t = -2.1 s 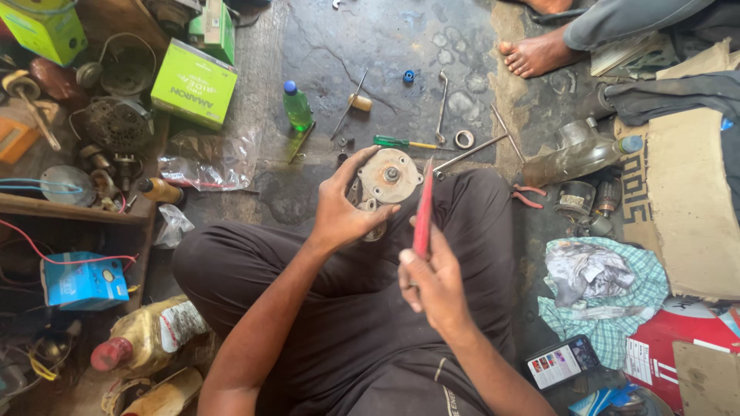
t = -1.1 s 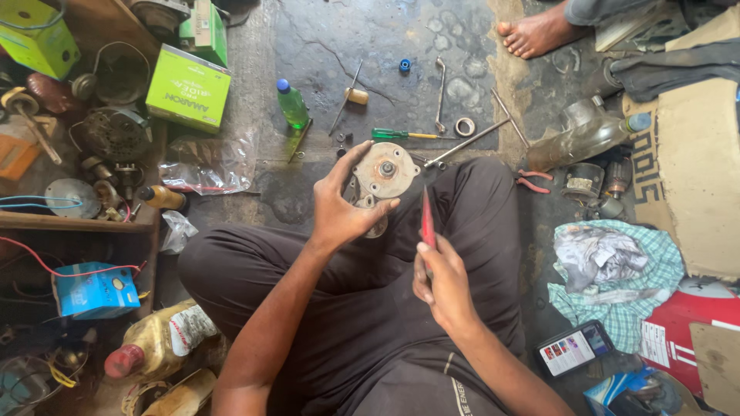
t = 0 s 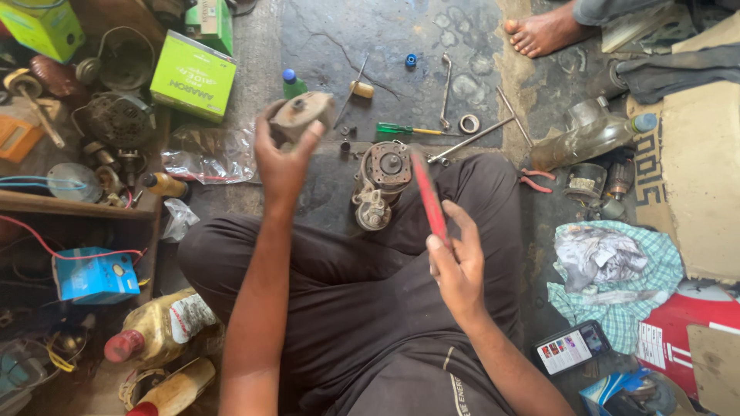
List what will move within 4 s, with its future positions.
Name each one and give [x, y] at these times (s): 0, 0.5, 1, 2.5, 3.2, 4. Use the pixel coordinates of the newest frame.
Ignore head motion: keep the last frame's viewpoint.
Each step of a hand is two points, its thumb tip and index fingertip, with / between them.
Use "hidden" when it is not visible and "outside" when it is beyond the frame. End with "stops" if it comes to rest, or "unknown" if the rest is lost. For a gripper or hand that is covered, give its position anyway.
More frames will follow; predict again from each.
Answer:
red metal chisel: [429, 200] [415, 168] [375, 99] [375, 99] [375, 99] [381, 102]
round metal motor end cap: [301, 116] [308, 131] [323, 132] stops
starter drive housing with solenoid: [373, 205] [373, 205] [373, 205] [345, 186] [344, 178] [391, 178]
cylindrical motor casing with brush plate: [388, 166] [388, 166] [388, 166] [382, 188] [379, 176] [398, 166]
left hand: [318, 128]/[284, 104] [325, 135]/[286, 130] [320, 137]/[312, 133] [346, 199]/[340, 153] [353, 193]/[335, 144] [386, 196]/[414, 132]
right hand: [433, 242]/[447, 207] [425, 177]/[426, 168] [410, 167]/[411, 150] [364, 219]/[380, 161] [396, 212]/[379, 160] [386, 121]/[396, 120]

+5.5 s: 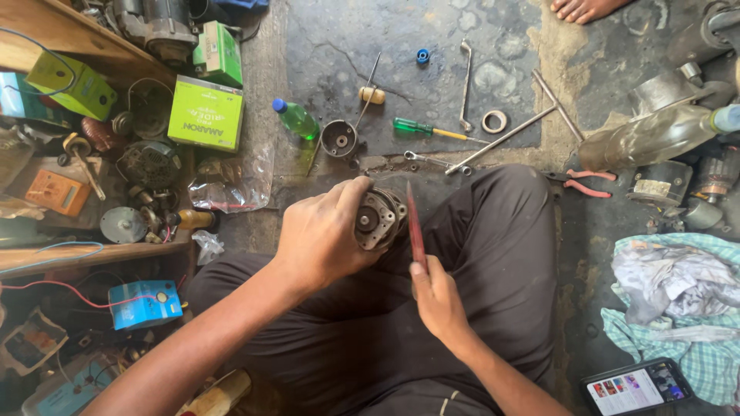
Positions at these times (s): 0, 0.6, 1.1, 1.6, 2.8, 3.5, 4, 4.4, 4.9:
red metal chisel: [415, 229] [419, 223] [432, 217] [434, 216] [444, 205] [440, 161] [426, 130] [432, 120] [432, 120]
starter drive housing with solenoid: [382, 231] [382, 236] [380, 232] [366, 224] [384, 239] stops
cylindrical motor casing with brush plate: [375, 218] [376, 219] [367, 221] [324, 209] [302, 177] [327, 184] [318, 174] [293, 170] [217, 166]
motor armature with shaft: hidden hidden hidden hidden [343, 188] [368, 188] [355, 179] [339, 166] [433, 144]
left hand: [383, 245]/[364, 177] [384, 250]/[367, 174] [379, 252]/[362, 175] [346, 251]/[317, 161] [313, 179]/[289, 168] [325, 172]/[324, 185] [322, 167]/[318, 172] [294, 162]/[303, 158] [223, 158]/[217, 152]
right hand: [415, 263]/[412, 271] [418, 256]/[414, 264] [430, 241]/[424, 251] [431, 239]/[425, 250] [431, 220]/[417, 218] [437, 181]/[444, 178] [416, 166]/[421, 146] [330, 196]/[329, 152] [434, 169]/[446, 122]

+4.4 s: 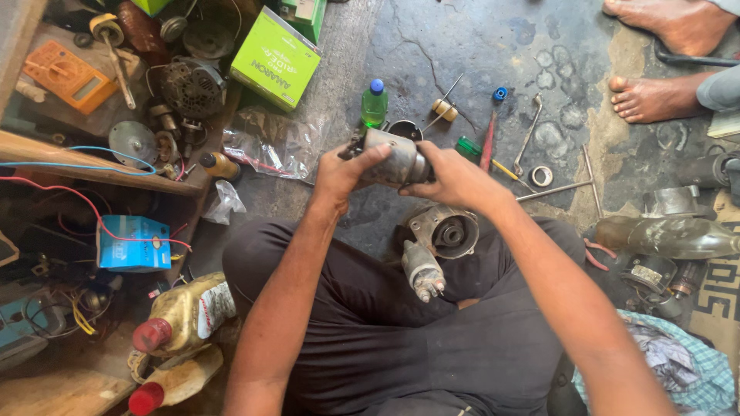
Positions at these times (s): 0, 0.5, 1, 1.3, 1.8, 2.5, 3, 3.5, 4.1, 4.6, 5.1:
cylindrical motor casing with brush plate: [386, 158] [300, 122] [356, 164] [362, 185] [366, 206] stops
motor armature with shaft: [421, 169] [513, 178] [519, 185] [515, 190] [533, 198] [530, 270] [506, 292] [493, 299] [481, 301] [485, 302] [497, 294]
left hand: [380, 148]/[379, 145] [305, 116]/[287, 104] [376, 178]/[337, 156] [378, 190]/[340, 168] [368, 229]/[356, 172] [473, 210]/[483, 181] [493, 248]/[505, 233] [482, 249]/[489, 242] [464, 273]/[479, 248] [452, 276]/[472, 259] [431, 213]/[442, 189]
right hand: [402, 195]/[410, 150] [507, 203]/[533, 164] [504, 207]/[521, 179] [493, 215]/[502, 200] [510, 226]/[503, 210] [539, 304]/[492, 278] [527, 324]/[472, 308] [515, 333]/[462, 316] [495, 337]/[457, 309] [481, 338]/[477, 289] [488, 326]/[492, 287]

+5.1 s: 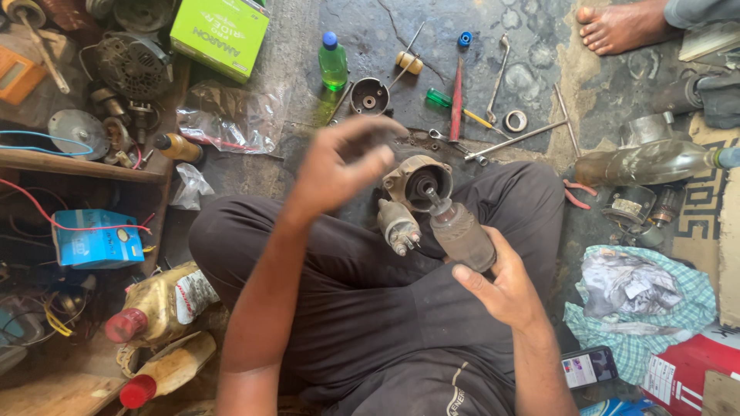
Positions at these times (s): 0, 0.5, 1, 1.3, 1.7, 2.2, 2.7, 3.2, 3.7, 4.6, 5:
starter drive housing with solenoid: [409, 199] [409, 199] [413, 201] [416, 190] [446, 184] [437, 182] [445, 180] [444, 179] [435, 193] stops
motor armature with shaft: [461, 235] [468, 202] [444, 107] [431, 107] [437, 108] stops
long offset ring spanner: [498, 77] [498, 77] [498, 77] [498, 77] [498, 77] [498, 77] [513, 61] [590, 151] [479, 229] [472, 244] [474, 240]
left hand: [386, 160]/[395, 134] [336, 118]/[323, 102] [414, 244]/[395, 184] [419, 214]/[403, 192] [440, 182]/[416, 168] [382, 167]/[379, 166] [407, 199]/[400, 152] [422, 199]/[421, 148] [424, 203]/[429, 159] [406, 209]/[436, 179] [414, 209]/[436, 174]
right hand: [458, 270]/[461, 233] [463, 239]/[476, 196] [439, 130]/[461, 104] [447, 128]/[456, 100] [485, 109]/[491, 100] [539, 109]/[536, 108] [478, 95]/[492, 91] [526, 187]/[517, 169] [479, 263]/[480, 233] [458, 260]/[464, 227] [460, 256]/[465, 230]

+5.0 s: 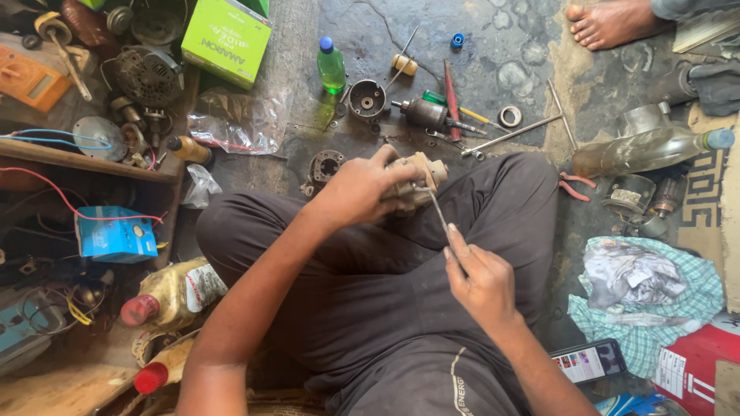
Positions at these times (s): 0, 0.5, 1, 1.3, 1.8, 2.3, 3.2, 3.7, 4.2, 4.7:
starter drive housing with solenoid: [412, 183] [415, 184] [417, 182] [417, 179] [413, 182] [412, 169] [419, 163] [418, 164] [422, 160] [423, 159]
long offset ring spanner: [443, 222] [450, 227] [453, 226] [495, 256] [460, 226] [458, 208] [478, 179] [466, 177] [472, 190] [466, 196]
left hand: [401, 206]/[419, 171] [401, 201]/[424, 170] [400, 200]/[421, 170] [395, 198]/[418, 166] [401, 197]/[423, 160] [401, 194]/[418, 154] [416, 180]/[431, 138] [411, 182]/[428, 143] [405, 183]/[427, 141] [412, 183]/[412, 134]
right hand: [445, 249]/[447, 222] [453, 246]/[455, 225] [443, 247]/[459, 225] [498, 285]/[532, 250] [463, 235]/[511, 197] [441, 208]/[489, 175] [469, 188]/[472, 167] [466, 189]/[466, 175] [460, 193]/[459, 171] [457, 194]/[461, 190]

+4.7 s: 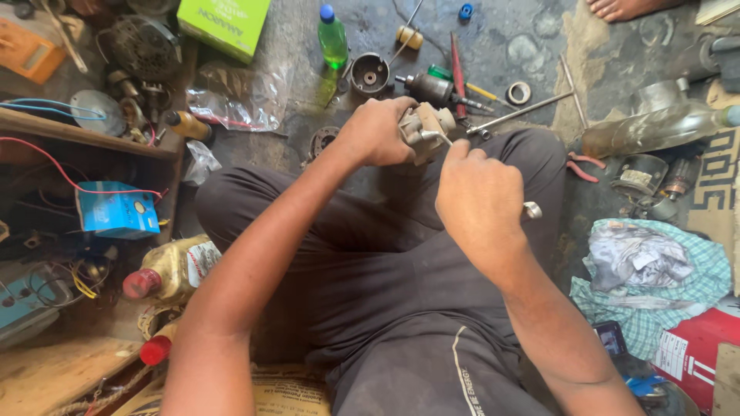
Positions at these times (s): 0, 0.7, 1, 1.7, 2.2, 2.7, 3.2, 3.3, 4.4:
starter drive housing with solenoid: [425, 131] [421, 138] [415, 142] [423, 133] [420, 130] stops
long offset ring spanner: [468, 164] [464, 177] [465, 182] [515, 140] [450, 161] [449, 153] [445, 154] stops
left hand: [414, 156]/[415, 105] [401, 139]/[395, 127] [406, 130]/[392, 123] [407, 130]/[403, 114] [409, 124]/[398, 100] [413, 141]/[418, 95] [409, 134]/[412, 98] [406, 134]/[410, 102] [401, 121]/[414, 105]
right hand: [460, 165]/[464, 161] [465, 185]/[479, 192] [467, 191]/[482, 191] [505, 162]/[496, 142] [450, 172]/[432, 158] [448, 163]/[431, 148] [440, 168]/[438, 149] [440, 165]/[441, 147] [436, 175]/[445, 147]

